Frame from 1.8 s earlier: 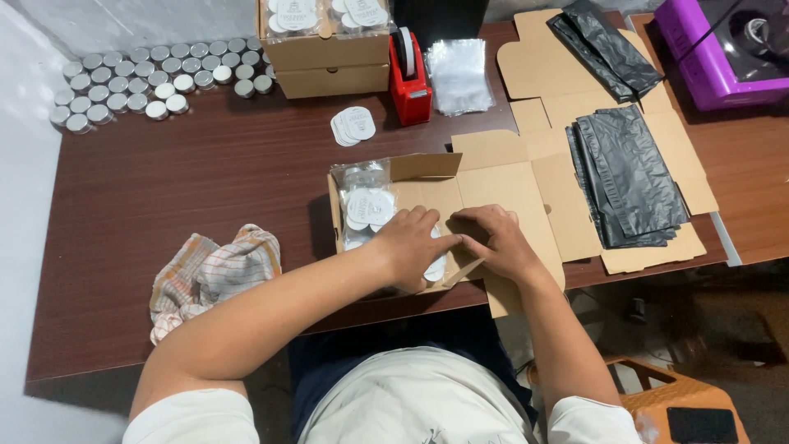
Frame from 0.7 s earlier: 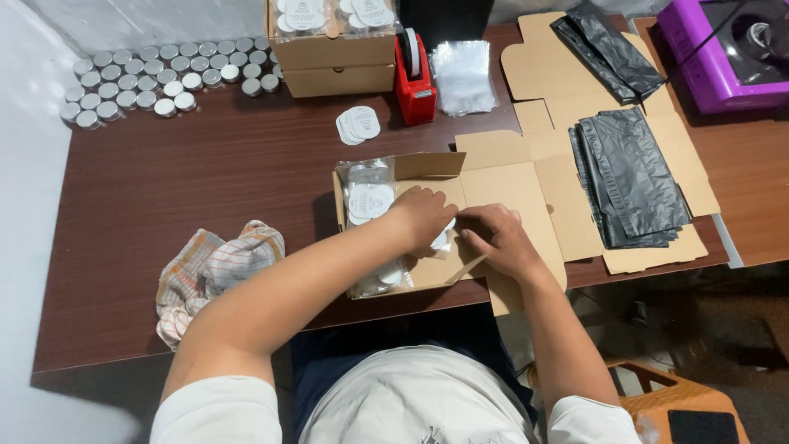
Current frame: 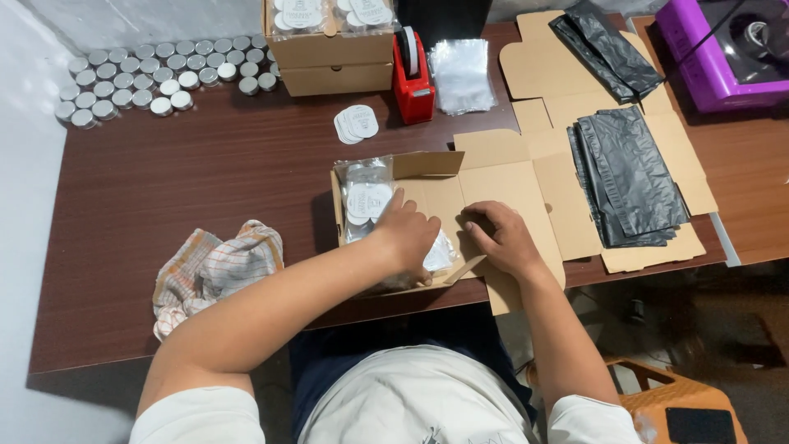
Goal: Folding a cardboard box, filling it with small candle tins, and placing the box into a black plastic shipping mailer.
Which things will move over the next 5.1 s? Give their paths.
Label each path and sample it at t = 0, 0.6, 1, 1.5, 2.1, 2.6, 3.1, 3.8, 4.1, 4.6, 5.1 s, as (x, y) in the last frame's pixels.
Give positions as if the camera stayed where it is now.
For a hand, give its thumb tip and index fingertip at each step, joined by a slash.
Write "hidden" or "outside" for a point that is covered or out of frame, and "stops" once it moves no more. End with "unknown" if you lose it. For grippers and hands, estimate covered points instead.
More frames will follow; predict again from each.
clear bag of candle tins with white label: (369, 202) (421, 208) (424, 210) (422, 211) hidden hidden hidden hidden hidden hidden hidden
clear bag of candle tins with white label: hidden (361, 193) (361, 193) (373, 200) (426, 212) (421, 215) stops
clear bag of candle tins with white label: (378, 264) (378, 264) (378, 264) (378, 264) (378, 264) (378, 264) (378, 264) (378, 261) (384, 256) (387, 254) (392, 254)
left hand: (429, 281)/(425, 232) (427, 233)/(420, 192) (433, 232)/(425, 195) (375, 164)/(379, 166) (429, 208)/(432, 201) (435, 238)/(436, 222) (383, 225)/(395, 186) (371, 272)/(391, 192) (376, 291)/(398, 195) (369, 227)/(378, 196) (379, 213)/(376, 185)

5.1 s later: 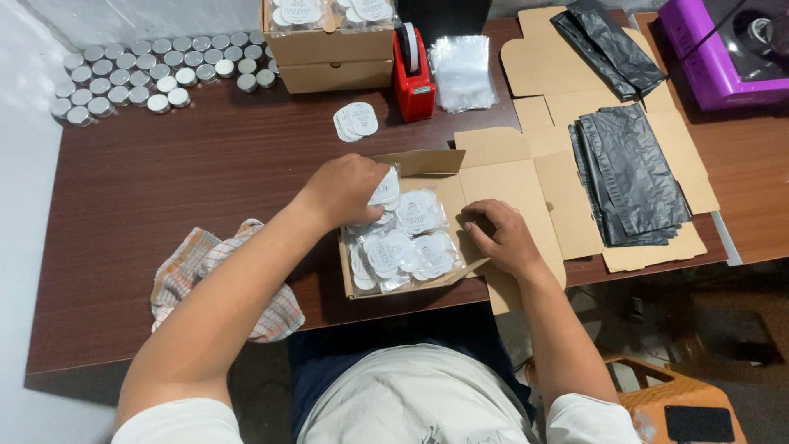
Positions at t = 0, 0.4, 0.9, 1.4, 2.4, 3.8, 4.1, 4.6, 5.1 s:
brown cardboard mailer box: (406, 224) (406, 224) (406, 224) (406, 224) (406, 224) (399, 270) (396, 272) (395, 276) (398, 281)
clear bag of candle tins with white label: (377, 191) (421, 201) (424, 205) (423, 204) (418, 208) (403, 235) (401, 240) (401, 245) (405, 249)
clear bag of candle tins with white label: (391, 253) (404, 257) (427, 256) (427, 257) (431, 256) (437, 275) (426, 282) (425, 286) (434, 289)
left hand: (378, 211)/(375, 183) (426, 216)/(417, 197) (423, 260)/(433, 190) (399, 259)/(416, 213) (409, 234)/(416, 207) (361, 211)/(392, 187) (371, 212)/(401, 196) (397, 218)/(399, 206) (385, 206)/(395, 205)
right hand: (467, 223)/(463, 209) (466, 224)/(463, 209) (467, 224)/(462, 210) (467, 223)/(463, 209) (466, 223)/(464, 209) (476, 274)/(481, 255) (458, 292)/(448, 263) (463, 293)/(449, 269) (466, 282)/(451, 267)

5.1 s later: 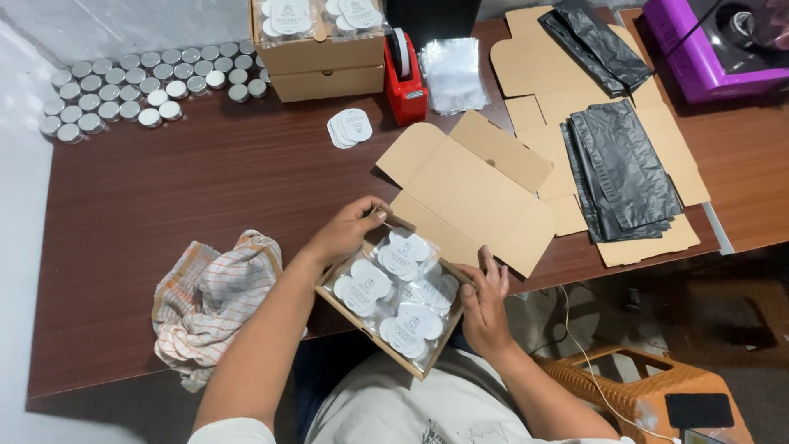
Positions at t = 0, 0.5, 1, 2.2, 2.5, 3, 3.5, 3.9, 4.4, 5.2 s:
brown cardboard mailer box: (398, 286) (405, 283) (404, 280) (401, 256) (406, 257) (407, 257) (407, 259) (406, 261) (406, 274) (409, 271)
clear bag of candle tins with white label: (403, 254) (407, 253) (405, 254) (385, 246) (387, 246) (388, 247) (388, 249) (385, 251) (383, 256) hidden
clear bag of candle tins with white label: (434, 292) (439, 285) (438, 284) (430, 248) (430, 246) (432, 248) (431, 250) (430, 250) (427, 255) hidden
left hand: (382, 212)/(391, 210) (384, 161)/(373, 146) (389, 168)/(387, 151) (339, 210)/(326, 208) (335, 217)/(323, 207) (351, 224)/(332, 209) (355, 223)/(336, 213) (337, 234)/(327, 210) (345, 272)/(339, 214) (326, 236)/(339, 227)
right hand: (465, 284)/(450, 269) (526, 248)/(553, 225) (525, 236)/(529, 231) (446, 214)/(462, 169) (453, 212)/(467, 175) (450, 211)/(453, 178) (445, 214)/(454, 187) (447, 222)/(451, 206) (483, 256)/(450, 228) (476, 229)/(449, 215)

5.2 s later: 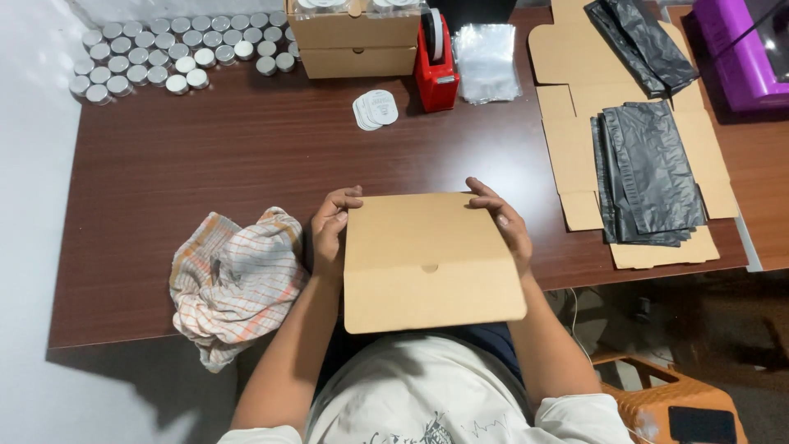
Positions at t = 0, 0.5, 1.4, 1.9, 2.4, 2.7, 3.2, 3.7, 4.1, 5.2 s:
brown cardboard mailer box: (427, 257) (431, 246) (415, 239) (417, 239) (415, 232) (413, 227) (410, 231) (422, 230) (424, 228) (431, 244)
black plastic shipping mailer: (651, 169) (651, 169) (651, 169) (651, 169) (651, 169) (651, 169) (651, 169) (651, 169) (651, 169) (662, 137)
left hand: (345, 214)/(359, 206) (390, 336)/(368, 241) (368, 280)/(377, 253) (377, 265)/(344, 220) (388, 256)/(345, 209) (385, 247)/(343, 198) (383, 233)/(345, 189) (374, 237)/(339, 195) (435, 289)/(406, 217) (434, 287)/(406, 219)
right hand: (499, 219)/(471, 204) (487, 315)/(487, 239) (482, 273)/(461, 250) (479, 259)/(491, 219) (458, 251)/(480, 201) (461, 243)/(478, 193) (434, 242)/(450, 189) (450, 246)/(474, 190) (461, 243)/(482, 191) (691, 176)/(695, 171)

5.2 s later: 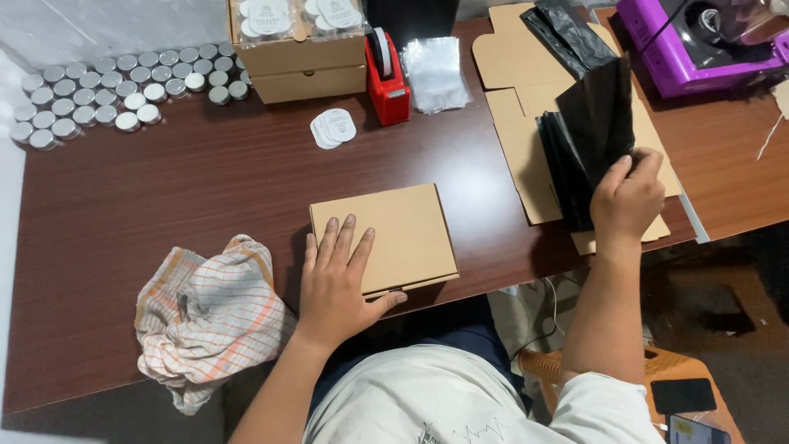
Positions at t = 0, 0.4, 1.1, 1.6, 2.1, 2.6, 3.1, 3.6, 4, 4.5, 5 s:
brown cardboard mailer box: (383, 241) (383, 241) (383, 241) (383, 241) (377, 248) (371, 271) (393, 259) (427, 237) (427, 247) (403, 222) (391, 228)
black plastic shipping mailer: (599, 130) (514, 216) (364, 249) (237, 244) (239, 211) (241, 171) (211, 102) (261, 181) stops
left hand: (406, 295)/(371, 232) (394, 235)/(358, 169) (309, 224)/(277, 179) (87, 211)/(73, 221) unknown
right hand: (629, 162)/(632, 157) (583, 218)/(583, 201) (507, 193)/(491, 180) (464, 278)/(434, 169) (433, 296)/(413, 220) (432, 320)/(400, 235) (444, 321)/(433, 236) (475, 305)/(475, 222) (491, 302)/(471, 221) (437, 287)/(463, 213) (416, 297)/(446, 230)

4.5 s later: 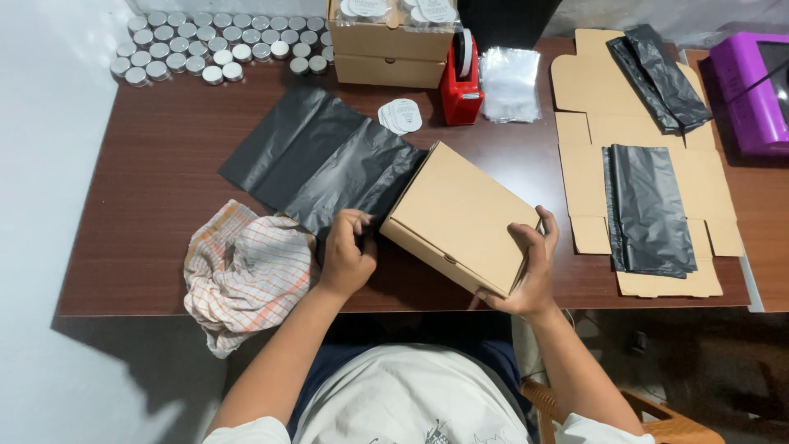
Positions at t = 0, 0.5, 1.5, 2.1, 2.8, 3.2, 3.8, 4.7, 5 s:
brown cardboard mailer box: (461, 223) (447, 227) (444, 239) (443, 242) (436, 250) (441, 250) (442, 245) (432, 238) (431, 231)
black plastic shipping mailer: (323, 163) (321, 162) (317, 170) (319, 169) (365, 183) (385, 177) (406, 173) (408, 191) (408, 197)
left hand: (369, 232)/(359, 236) (366, 220)/(353, 235) (389, 238)/(380, 245) (380, 252)/(388, 244) (383, 281)/(371, 260) (398, 254)/(352, 228) (442, 352)/(387, 242) (408, 304)/(374, 256) (421, 301)/(373, 235)
right hand: (470, 296)/(512, 228) (447, 300)/(492, 241) (458, 208)/(457, 167) (435, 168)/(430, 141) (472, 205)/(466, 201) (481, 218)/(475, 213) (489, 234)/(475, 200) (449, 302)/(478, 233) (449, 300)/(495, 223)

